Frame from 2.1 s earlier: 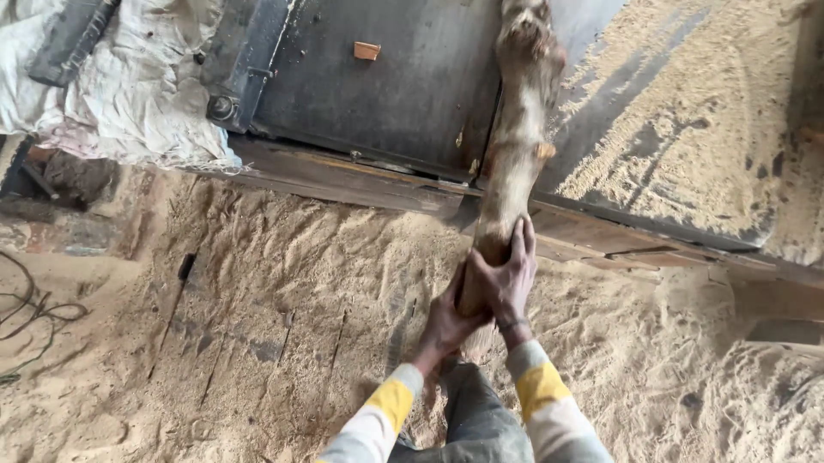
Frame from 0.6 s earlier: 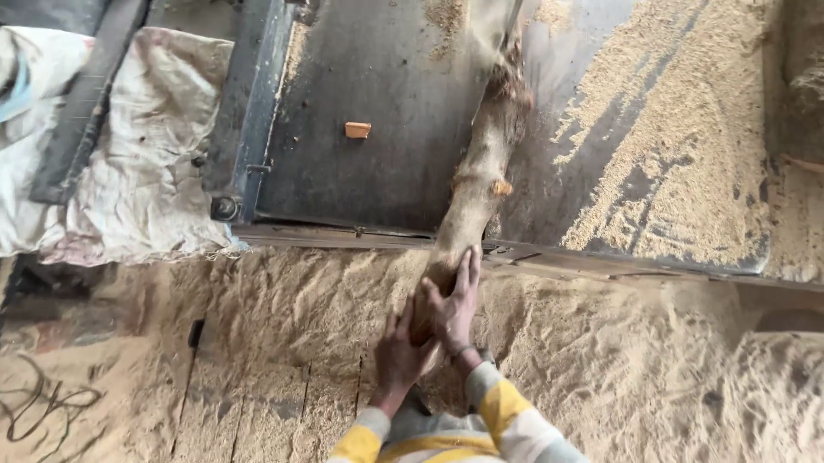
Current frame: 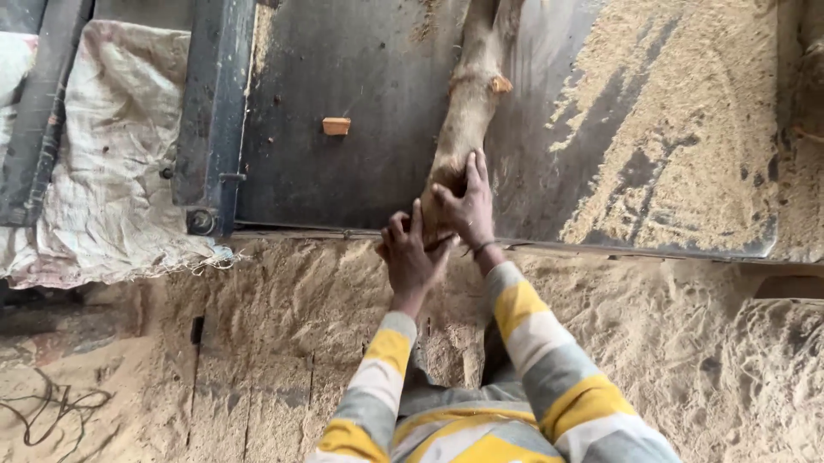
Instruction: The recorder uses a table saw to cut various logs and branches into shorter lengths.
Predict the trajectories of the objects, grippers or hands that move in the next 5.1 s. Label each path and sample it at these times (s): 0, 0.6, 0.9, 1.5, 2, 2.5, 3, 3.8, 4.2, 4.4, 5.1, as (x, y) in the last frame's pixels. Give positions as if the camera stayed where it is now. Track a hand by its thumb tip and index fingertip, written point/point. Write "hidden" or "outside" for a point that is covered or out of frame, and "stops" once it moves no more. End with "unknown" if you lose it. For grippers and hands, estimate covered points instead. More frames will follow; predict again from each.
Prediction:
long pale knotty log: (474, 96) outside (468, 56) (490, 93) (494, 63) (504, 20) outside hidden hidden hidden hidden
log with large bulbous end: hidden outside outside outside outside outside outside (775, 67) (592, 185) (528, 185) (521, 154)
left hand: (459, 239)/(414, 203) (460, 111)/(417, 69) (464, 208)/(419, 155) (506, 229)/(453, 181) (509, 166)/(460, 123) (482, 170)/(447, 149) (560, 203)/(546, 173) (560, 212)/(549, 184) (536, 287)/(486, 243) (505, 266)/(457, 231) (504, 224)/(448, 204)
right hand: (437, 186)/(482, 150) (474, 202)/(495, 176) (582, 186)/(574, 201) (504, 269)/(529, 225) (479, 216)/(499, 190) (501, 133)/(502, 113) outside (718, 141)/(725, 139) (595, 284)/(591, 280) (561, 261)/(555, 259) (565, 222)/(562, 213)

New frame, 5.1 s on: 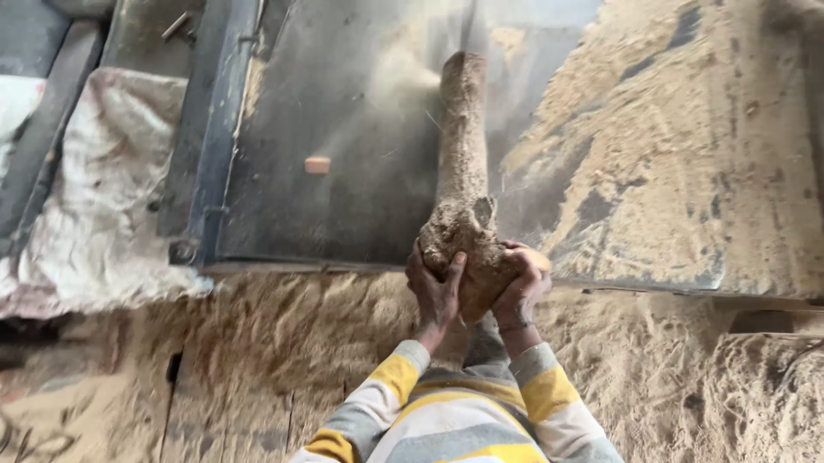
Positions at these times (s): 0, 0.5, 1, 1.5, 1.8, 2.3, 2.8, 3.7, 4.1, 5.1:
log with large bulbous end: (463, 193) (474, 142) (480, 129) (480, 108) (478, 75) (477, 17) outside hidden hidden hidden
dark log with cut branch stub: hidden hidden hidden hidden hidden hidden hidden (615, 41) (534, 184) (424, 137)
left hand: (464, 256)/(417, 239) (468, 208)/(419, 192) (498, 240)/(435, 197) (499, 224)/(432, 180) (490, 181)/(426, 140) (483, 218)/(436, 188) (493, 230)/(442, 198) (477, 249)/(425, 208) (516, 340)/(467, 271) (457, 274)/(406, 228)
right hand: (520, 254)/(517, 245) (528, 201)/(525, 194) (536, 170)/(541, 159) (538, 160)/(532, 152) (528, 115)/(523, 103) (525, 36)/(521, 31) outside (574, 147)/(596, 121) (509, 283)/(540, 252) (475, 225)/(472, 210)

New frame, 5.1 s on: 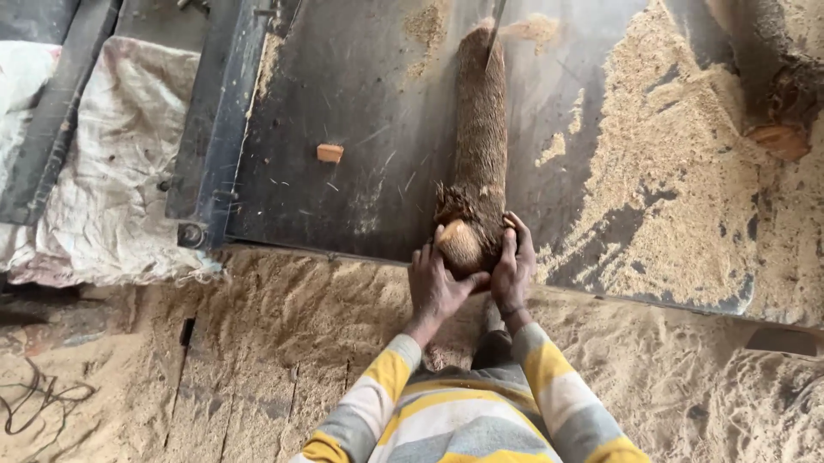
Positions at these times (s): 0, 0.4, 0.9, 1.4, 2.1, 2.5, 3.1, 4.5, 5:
dark log with cut branch stub: (479, 154) (538, 32) (565, 7) outside hidden hidden hidden hidden hidden
rough-barked log: (772, 64) (772, 64) (772, 64) (772, 64) (683, 81) (512, 259) (425, 276) (464, 120) (540, 79)
left hand: (488, 279)/(438, 227) (492, 200)/(445, 158) (483, 216)/(475, 201) (639, 183)/(643, 127) (510, 352)/(494, 306) (471, 389)/(447, 322) (429, 394)/(399, 329) (442, 234)/(427, 190) (483, 229)/(457, 226)
right hand: (512, 230)/(510, 213) (527, 154)/(517, 141) (545, 86)/(532, 76) (678, 94)/(688, 81) (616, 163)/(695, 142) (472, 337)/(534, 303) (471, 340)/(511, 292) (472, 284)/(522, 251) (794, 331)/(800, 335)

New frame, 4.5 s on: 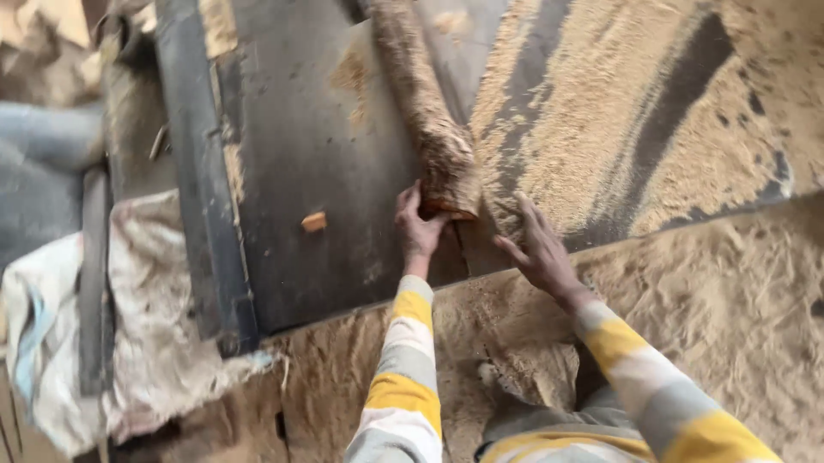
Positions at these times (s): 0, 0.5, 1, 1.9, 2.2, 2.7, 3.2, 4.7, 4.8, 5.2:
rough-barked log: (422, 103) (471, 37) (471, 37) hidden hidden hidden hidden hidden hidden hidden
long crooked branch: outside outside outside outside outside (767, 177) (525, 334) (407, 190) (417, 206) (480, 265)
left hand: (451, 210)/(421, 178) (486, 188)/(462, 197) (702, 145)/(690, 146) outside outside (774, 332)/(785, 354) (559, 459)/(556, 454) (475, 302)/(476, 282) (502, 331)/(479, 299) (545, 399)/(528, 370)
right hand: (496, 239)/(527, 191) outside unknown

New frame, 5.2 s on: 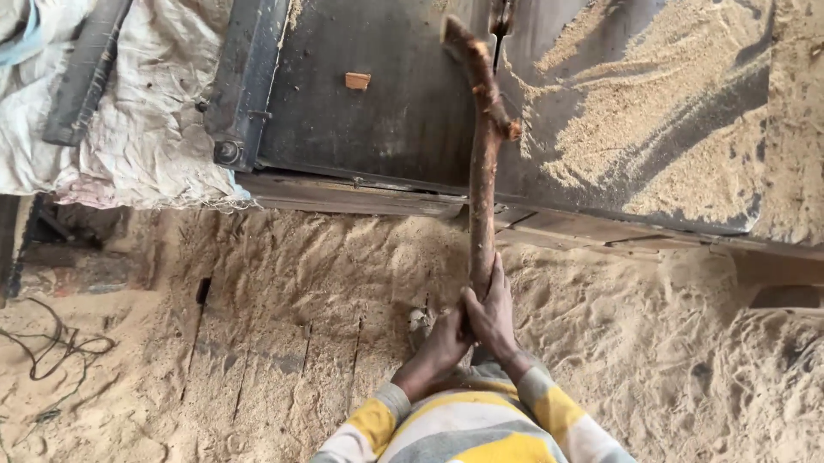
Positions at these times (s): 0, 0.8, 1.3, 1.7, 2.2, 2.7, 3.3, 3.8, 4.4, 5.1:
long crooked branch: (484, 174) (498, 93) (506, 60) (509, 53) (491, 15) (513, 11) hidden hidden hidden hidden
reddish branch section: outside outside outside outside outside outside (479, 135) (492, 101) (498, 70) (502, 69)
left hand: (482, 325)/(476, 298) (484, 232)/(485, 219) (491, 195)/(486, 182) (494, 154)/(491, 136) (464, 128)/(446, 129) (511, 210)/(498, 190) (483, 284)/(476, 258) (483, 250)/(478, 222) (489, 193)/(481, 176) (485, 160)/(470, 137)
right hand: (465, 287)/(502, 249) (484, 195)/(515, 166) (492, 160)/(521, 131) (547, 125)/(561, 115) (742, 55)/(780, 25) (668, 85)/(676, 90) (475, 246)/(502, 222) (477, 211)/(512, 191) (487, 155)/(508, 140) (480, 158)/(508, 153)

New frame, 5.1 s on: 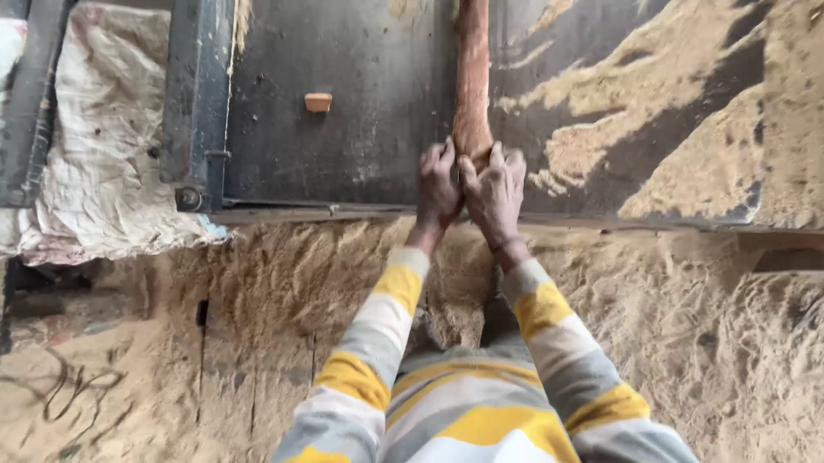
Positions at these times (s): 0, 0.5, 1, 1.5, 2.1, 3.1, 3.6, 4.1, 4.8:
reddish branch section: (472, 71) (476, 46) (483, 21) outside outside hidden hidden hidden hidden
short forked log: hidden hidden hidden hidden hidden (631, 174) (484, 178) (461, 137) (464, 102)
left hand: (466, 163)/(448, 137) (475, 136)/(450, 113) (460, 110)/(453, 96) (480, 104)/(448, 95) (682, 187)/(656, 164) (610, 188)/(573, 157) (518, 313)/(477, 258) (454, 245)/(448, 208) (453, 215)/(451, 180)
right hand: (460, 164)/(490, 153) (464, 135)/(490, 128) (463, 112)/(499, 92) (671, 162)/(681, 161) outside (676, 236)/(674, 172) (483, 215)/(505, 170) (451, 212)/(488, 184) (454, 182)/(491, 153)

